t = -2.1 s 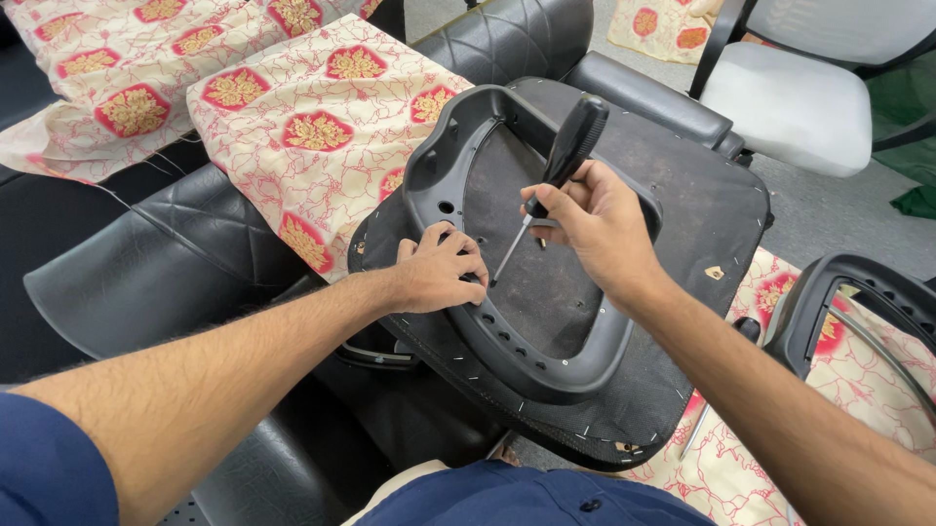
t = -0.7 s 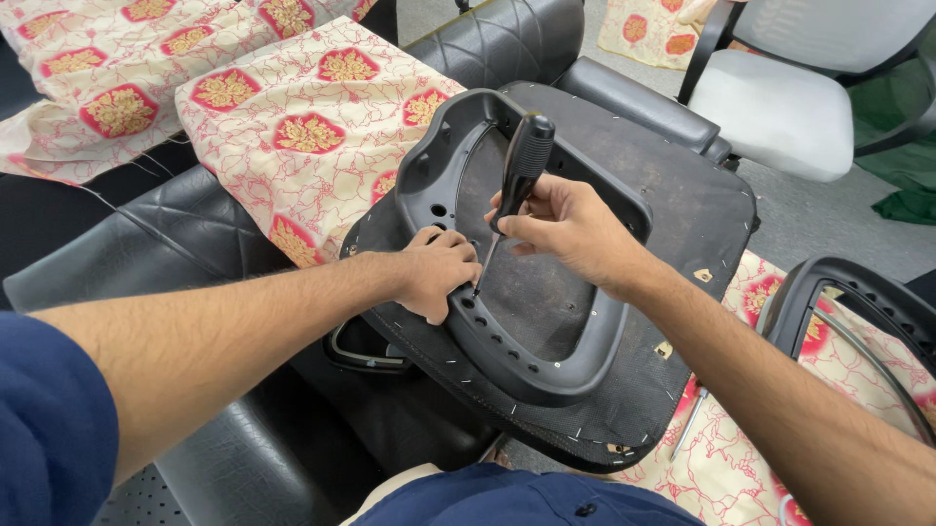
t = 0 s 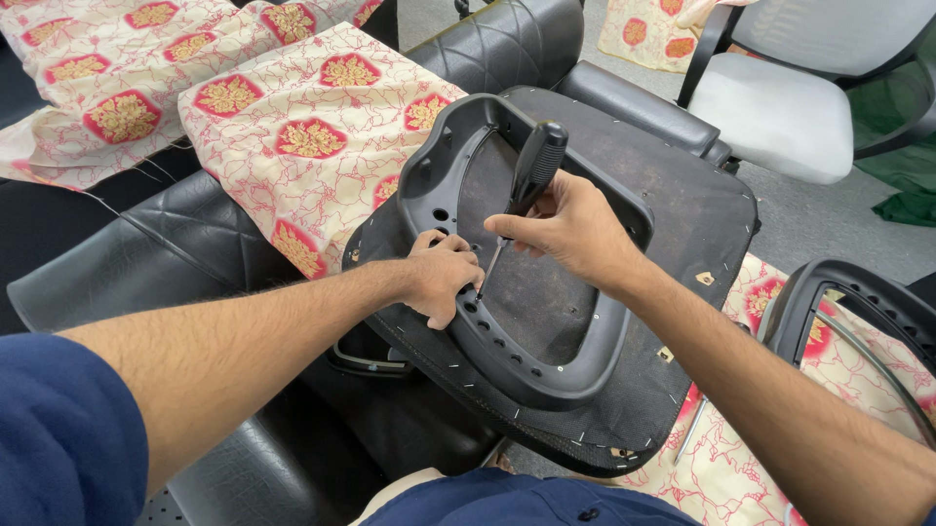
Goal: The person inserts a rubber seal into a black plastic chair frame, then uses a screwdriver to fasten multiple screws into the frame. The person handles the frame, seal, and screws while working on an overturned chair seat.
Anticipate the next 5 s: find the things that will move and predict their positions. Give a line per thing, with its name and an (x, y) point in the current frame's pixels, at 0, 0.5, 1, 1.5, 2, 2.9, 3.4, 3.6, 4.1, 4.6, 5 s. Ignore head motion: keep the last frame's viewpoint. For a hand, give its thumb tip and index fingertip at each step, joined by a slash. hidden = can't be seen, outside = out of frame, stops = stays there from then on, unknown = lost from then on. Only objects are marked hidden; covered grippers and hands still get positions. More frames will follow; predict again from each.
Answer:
black-handled screwdriver: (519, 202) (527, 204) (534, 205) (534, 209) (540, 217) (517, 212) (519, 216) (520, 213) (519, 214) (512, 211) (507, 209)
right hand: (495, 228)/(516, 216) (506, 230)/(514, 220) (522, 229)/(517, 214) (520, 233)/(515, 214) (504, 236)/(534, 241) (502, 232)/(521, 219) (508, 240)/(502, 224) (497, 238)/(520, 227) (510, 238)/(503, 221) (499, 234)/(494, 216) (487, 235)/(507, 226)

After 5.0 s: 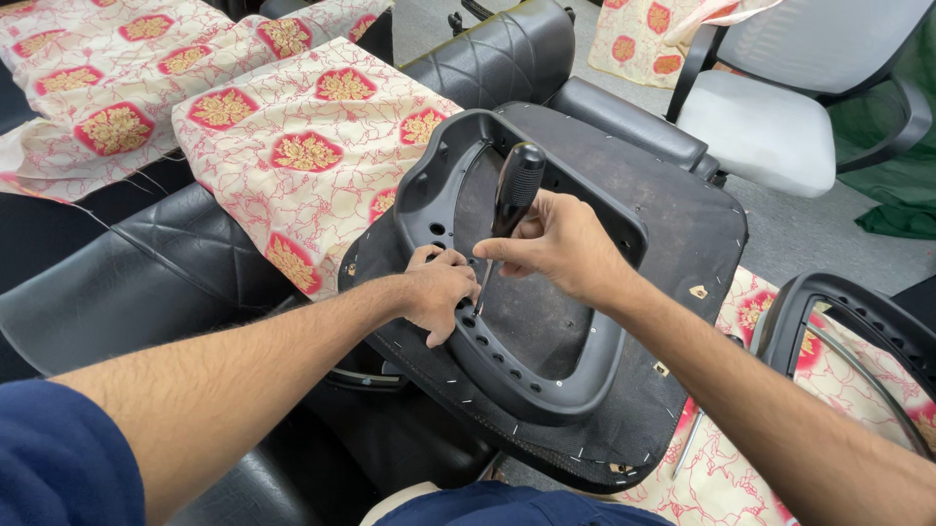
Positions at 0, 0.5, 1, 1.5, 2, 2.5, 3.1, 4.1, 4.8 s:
black plastic armrest frame: (484, 352) (484, 353) (484, 350) (483, 349) (483, 348) (483, 349) (484, 349) (491, 336) (493, 327)
black-handled screwdriver: (505, 224) (514, 222) (521, 232) (515, 231) (528, 235) (541, 235) (554, 236) (681, 292) (673, 279)
left hand: (419, 345)/(469, 311) (419, 346)/(469, 312) (419, 345)/(469, 310) (418, 345)/(469, 310) (419, 342)/(470, 306) (420, 344)/(471, 307) (419, 342)/(470, 309) (454, 361)/(486, 322) (464, 358)/(491, 315)
right hand: (484, 249)/(504, 240) (501, 248)/(493, 233) (497, 248)/(499, 228) (494, 249)/(509, 235) (501, 256)/(494, 238) (502, 253)/(508, 235) (500, 248)/(535, 246) (657, 285)/(674, 300) (625, 319)/(623, 307)

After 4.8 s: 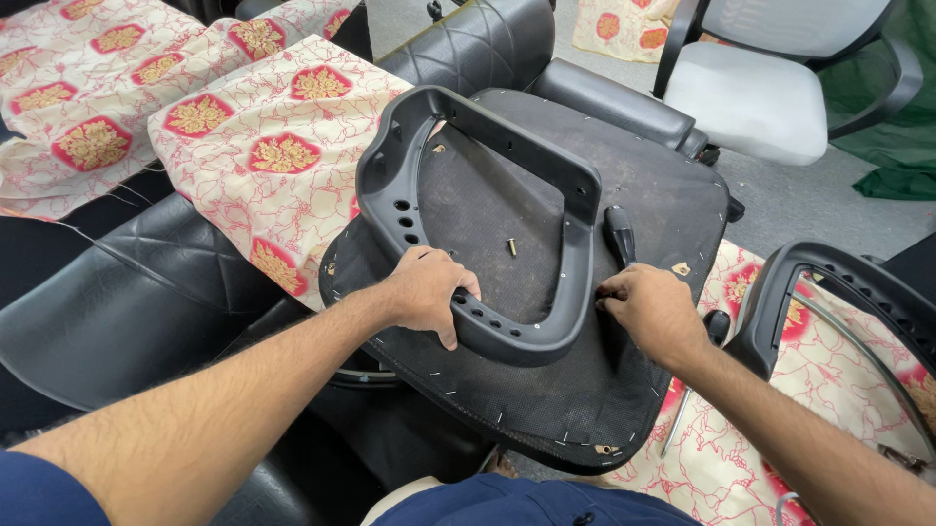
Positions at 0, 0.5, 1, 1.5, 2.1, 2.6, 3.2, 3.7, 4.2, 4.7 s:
black plastic armrest frame: (474, 319) (476, 318) (470, 312) (473, 317) (475, 319) (476, 320) (473, 321) (468, 326) (491, 365) (482, 361)
small metal screw: (598, 301) (608, 299) (617, 299) (623, 298) (624, 298) (624, 293) (609, 260) (637, 267) (562, 265) (441, 310)
left hand: (445, 352)/(472, 307) (451, 354)/(477, 307) (485, 374)/(498, 325) (491, 382)/(505, 340) (493, 382)/(504, 341) (493, 383)/(504, 341) (411, 238)/(373, 188) (366, 251)/(355, 232) (374, 312)/(366, 300) (389, 278)/(371, 233)
right hand: (606, 302)/(603, 291) (615, 305)/(611, 296) (621, 307)/(621, 300) (622, 305)/(620, 297) (620, 304)/(625, 301) (626, 295)/(629, 291) (611, 261)/(611, 263) (645, 264)/(638, 269) (567, 272)/(559, 269) (439, 308)/(441, 311)

